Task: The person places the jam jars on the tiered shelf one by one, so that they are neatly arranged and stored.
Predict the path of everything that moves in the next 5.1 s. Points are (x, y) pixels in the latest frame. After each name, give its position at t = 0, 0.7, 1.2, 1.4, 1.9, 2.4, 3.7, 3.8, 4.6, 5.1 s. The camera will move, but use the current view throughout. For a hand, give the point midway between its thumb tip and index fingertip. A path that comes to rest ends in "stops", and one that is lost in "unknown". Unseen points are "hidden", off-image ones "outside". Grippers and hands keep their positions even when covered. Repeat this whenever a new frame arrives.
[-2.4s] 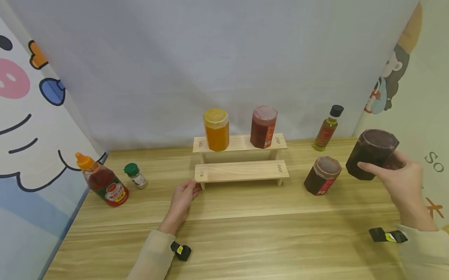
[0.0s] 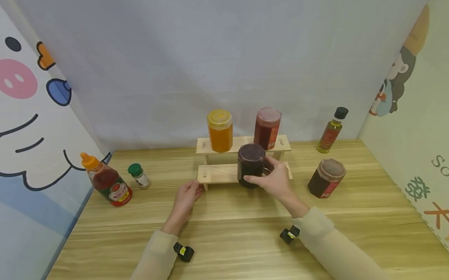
dark purple jam jar: (250, 165) (235, 162) (225, 162) (223, 163) stops
right hand: (246, 165) (230, 163) (221, 162) (219, 162) (218, 161) (219, 162) (258, 166) (265, 163) (305, 152) (323, 155)

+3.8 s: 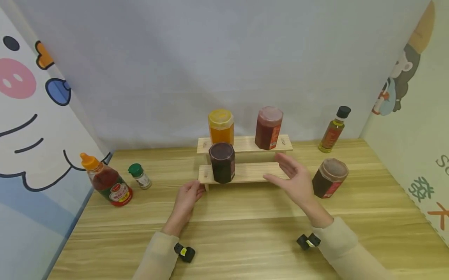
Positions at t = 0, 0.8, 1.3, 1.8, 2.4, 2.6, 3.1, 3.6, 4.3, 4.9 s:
right hand: (266, 163) (307, 152) (326, 155) (330, 160) (327, 170) (322, 172) (319, 176) (318, 175) (318, 176) (317, 172)

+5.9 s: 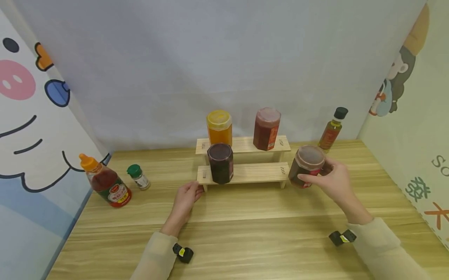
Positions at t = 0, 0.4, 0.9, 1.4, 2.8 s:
brown jam jar with red label: (306, 166) (290, 162) (281, 160) (275, 160) (270, 160)
right hand: (296, 164) (282, 160) (273, 158) (267, 158) (265, 161)

